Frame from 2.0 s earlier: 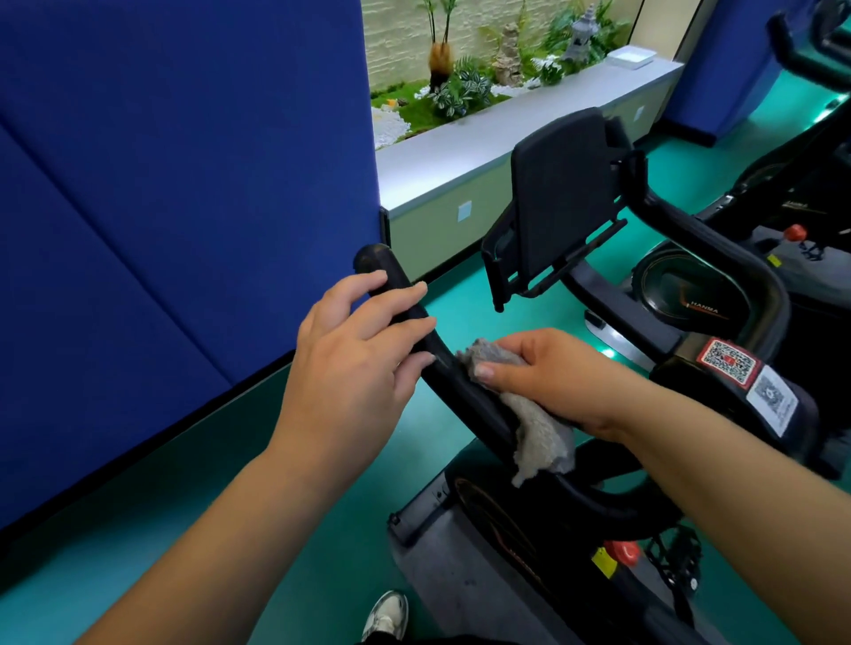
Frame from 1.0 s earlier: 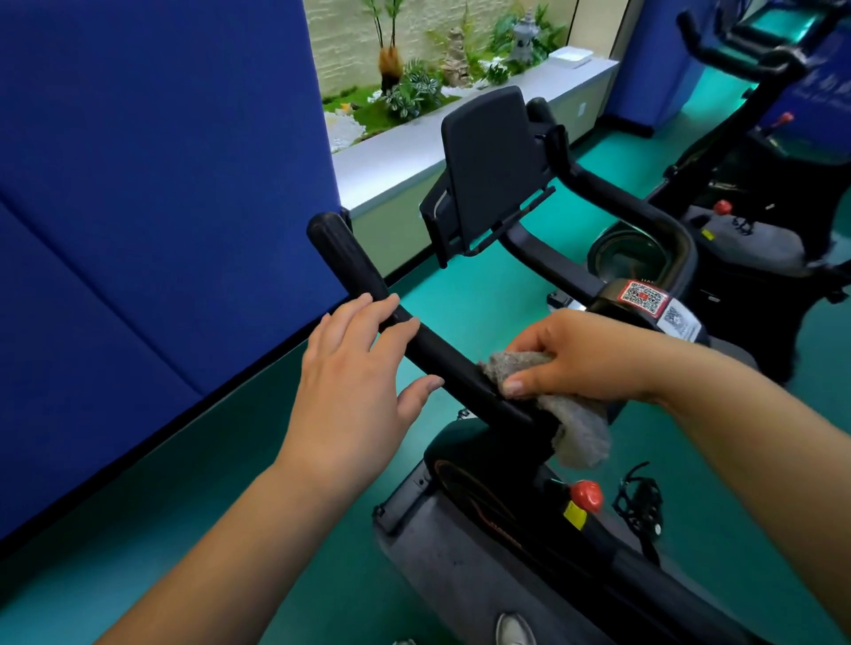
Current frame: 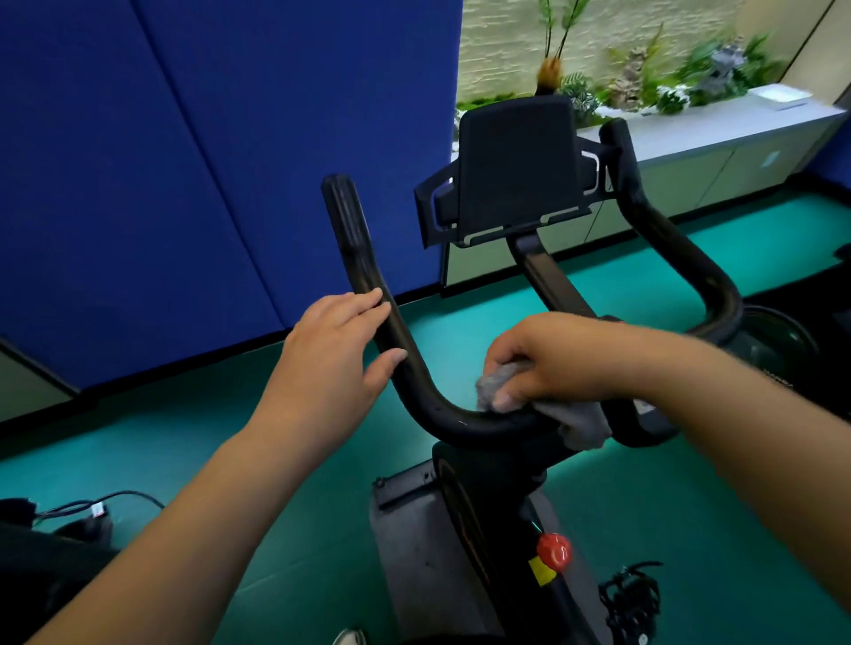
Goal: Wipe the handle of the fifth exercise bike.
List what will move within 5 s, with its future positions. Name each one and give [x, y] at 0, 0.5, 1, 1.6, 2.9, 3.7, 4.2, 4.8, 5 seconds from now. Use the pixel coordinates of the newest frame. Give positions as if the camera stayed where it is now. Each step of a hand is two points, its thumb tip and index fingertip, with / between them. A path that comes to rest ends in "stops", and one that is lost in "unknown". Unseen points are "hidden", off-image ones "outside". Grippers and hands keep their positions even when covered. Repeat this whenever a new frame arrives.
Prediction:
grey cleaning cloth: [558, 411] [501, 391] [505, 402] [558, 421] [499, 450] [486, 439] [434, 409] [424, 371] [386, 354]
left hand: [403, 347]/[387, 294] [405, 340]/[391, 294] [403, 340]/[395, 297] [401, 338]/[398, 300] [395, 340]/[399, 304] [372, 334]/[393, 300] [353, 320]/[377, 289] [361, 340]/[368, 331] [369, 337]/[375, 313]
right hand: [489, 406]/[484, 394] [493, 405]/[479, 397] [500, 405]/[490, 384] [549, 403]/[574, 373] [490, 424]/[503, 407] [478, 427]/[491, 398] [438, 406]/[439, 381] [417, 366]/[419, 320] [371, 353]/[398, 330]

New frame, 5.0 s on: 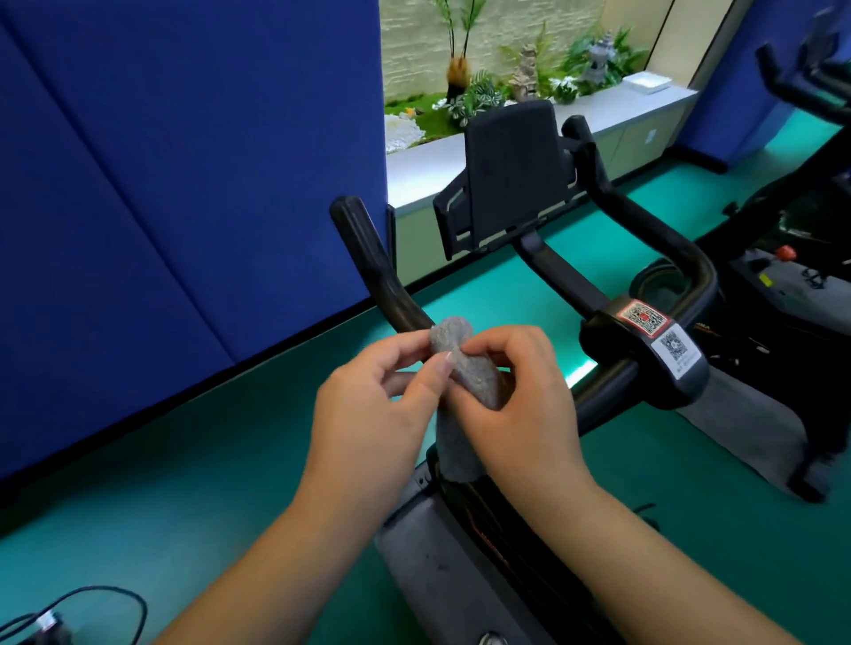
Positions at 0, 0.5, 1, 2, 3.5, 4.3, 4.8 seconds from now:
grey cleaning cloth: [465, 372] [386, 360] [411, 300] [402, 289] [383, 324] [363, 286] [433, 360]
left hand: [448, 359]/[453, 334] [383, 331]/[361, 291] [400, 315]/[403, 282] [398, 313]/[395, 280] [368, 293]/[367, 283] [368, 292]/[348, 267] [439, 371]/[410, 338]
right hand: [441, 374]/[468, 346] [483, 338]/[463, 317] [468, 354]/[447, 337] [458, 336]/[445, 323] [422, 315]/[409, 291] [540, 308]/[526, 275] [569, 314]/[551, 298]

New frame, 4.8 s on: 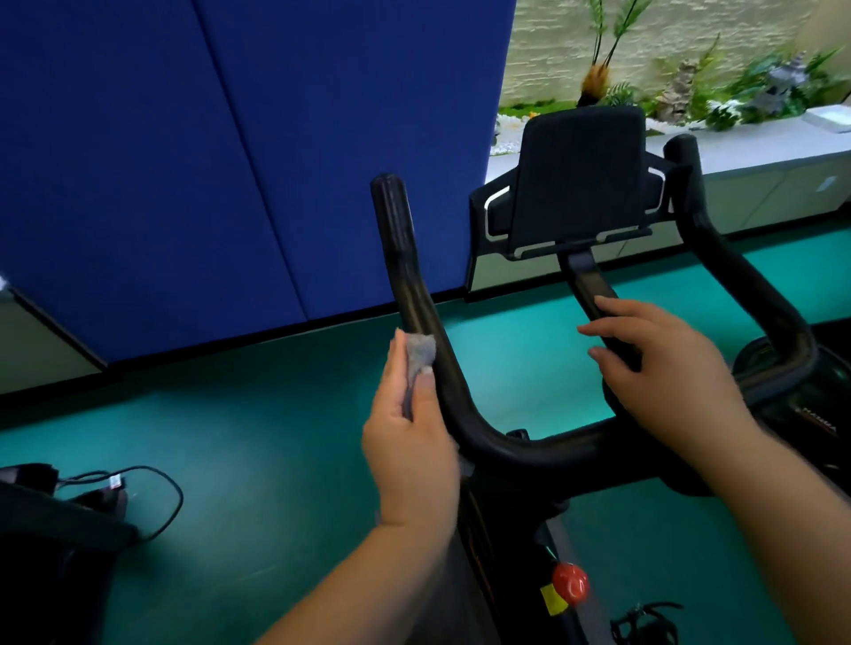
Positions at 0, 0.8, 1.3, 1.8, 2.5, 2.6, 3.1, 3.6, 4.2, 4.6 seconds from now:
grey cleaning cloth: [419, 356] [463, 462] [528, 518] [581, 534] [595, 543] [596, 543] [634, 536] [664, 578] [604, 438] [640, 424]
left hand: [422, 370]/[401, 327] [424, 401]/[424, 374] [471, 459]/[495, 449] [517, 482]/[558, 490] [555, 483]/[572, 486] [559, 485]/[575, 486] [604, 474]/[607, 463] [657, 507]/[660, 503] [600, 452]/[601, 412] [640, 452]/[657, 415]
right hand: [594, 352]/[580, 329] [626, 355]/[609, 342] [635, 366]/[609, 356] [636, 370]/[610, 365] [635, 368]/[613, 361] [631, 370]/[613, 366] [633, 374]/[617, 374] [634, 375]/[619, 374] [686, 344]/[657, 331] [676, 361]/[628, 338]

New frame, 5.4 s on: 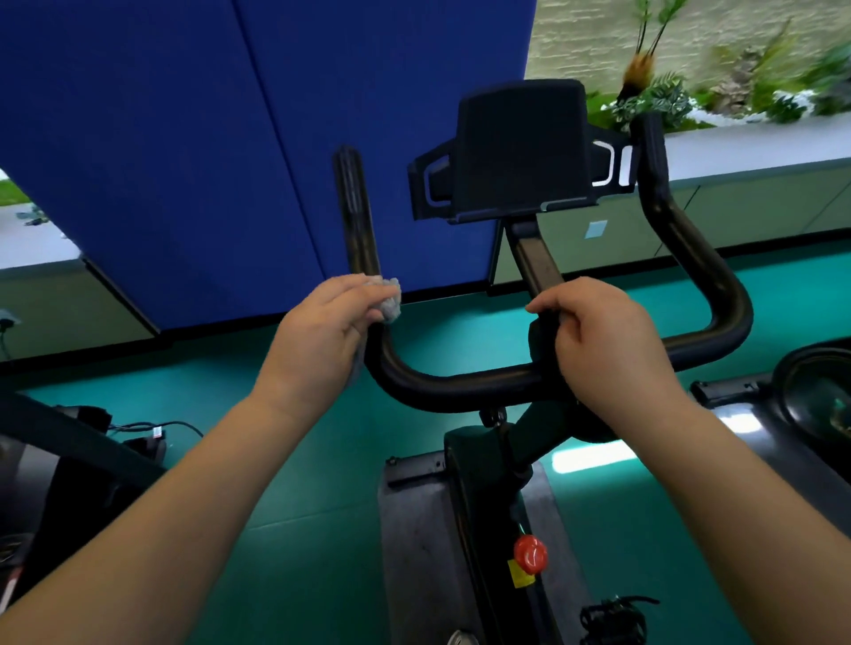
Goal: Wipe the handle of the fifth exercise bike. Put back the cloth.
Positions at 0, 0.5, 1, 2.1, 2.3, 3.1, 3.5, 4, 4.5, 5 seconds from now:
grey cleaning cloth: [386, 301] [197, 361] [97, 386] [226, 235] [255, 218] [439, 166] [513, 155] [595, 151] [700, 134] [776, 120]
left hand: [364, 308]/[387, 289] [211, 363]/[203, 337] [64, 405]/[96, 368] [226, 231]/[222, 233] [254, 215]/[252, 217] [436, 165]/[445, 164] [509, 152]/[510, 152] [599, 147]/[594, 152] [706, 128]/[698, 133] [781, 116]/[776, 122]
right hand: [575, 316]/[532, 305] [291, 354]/[256, 332] [220, 370]/[223, 333] [310, 243]/[330, 235] [326, 232]/[349, 227] [476, 189]/[499, 187] [544, 182]/[567, 180] [627, 170]/[651, 169] [751, 156]/[775, 155] [832, 134]/outside

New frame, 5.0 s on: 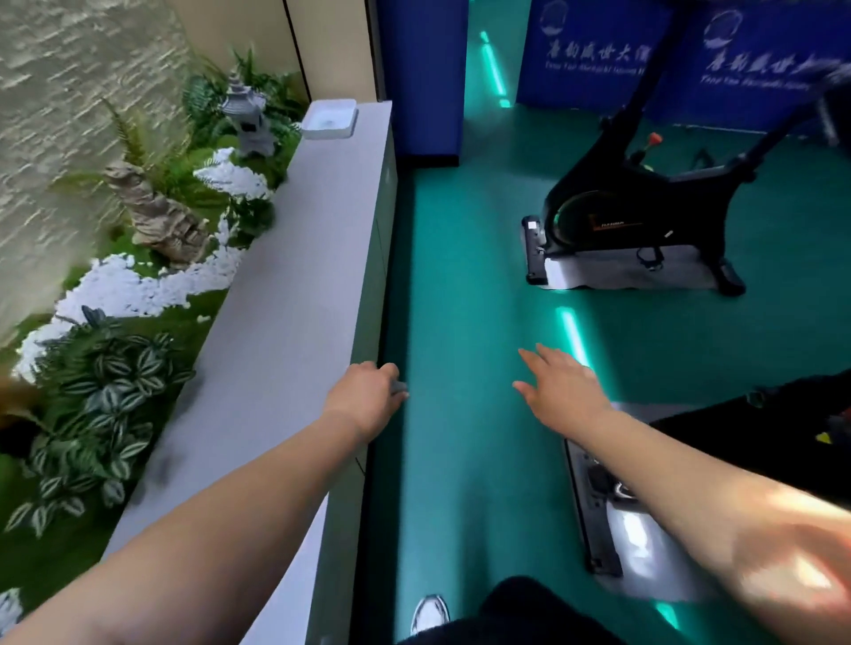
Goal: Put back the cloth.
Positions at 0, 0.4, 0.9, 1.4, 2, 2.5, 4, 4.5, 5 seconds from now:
grey cleaning cloth: [399, 390] [412, 263] [414, 186] [404, 138] [405, 103] [381, 77] [344, 69] [332, 103] [333, 124]
left hand: [404, 387]/[396, 385] [417, 258]/[405, 260] [420, 182]/[407, 187] [406, 133]/[397, 139] [408, 100]/[402, 104] [382, 74]/[378, 78] [344, 73]/[325, 67] [335, 118]/[317, 116] [340, 129]/[317, 129]
right hand: [516, 380]/[524, 347] [500, 256]/[506, 239] [481, 181]/[488, 179] [458, 138]/[463, 135] [456, 101]/[458, 101] [430, 70]/[430, 69] [344, 68]/[330, 63] [331, 102]/[319, 100] [333, 123]/[319, 122]

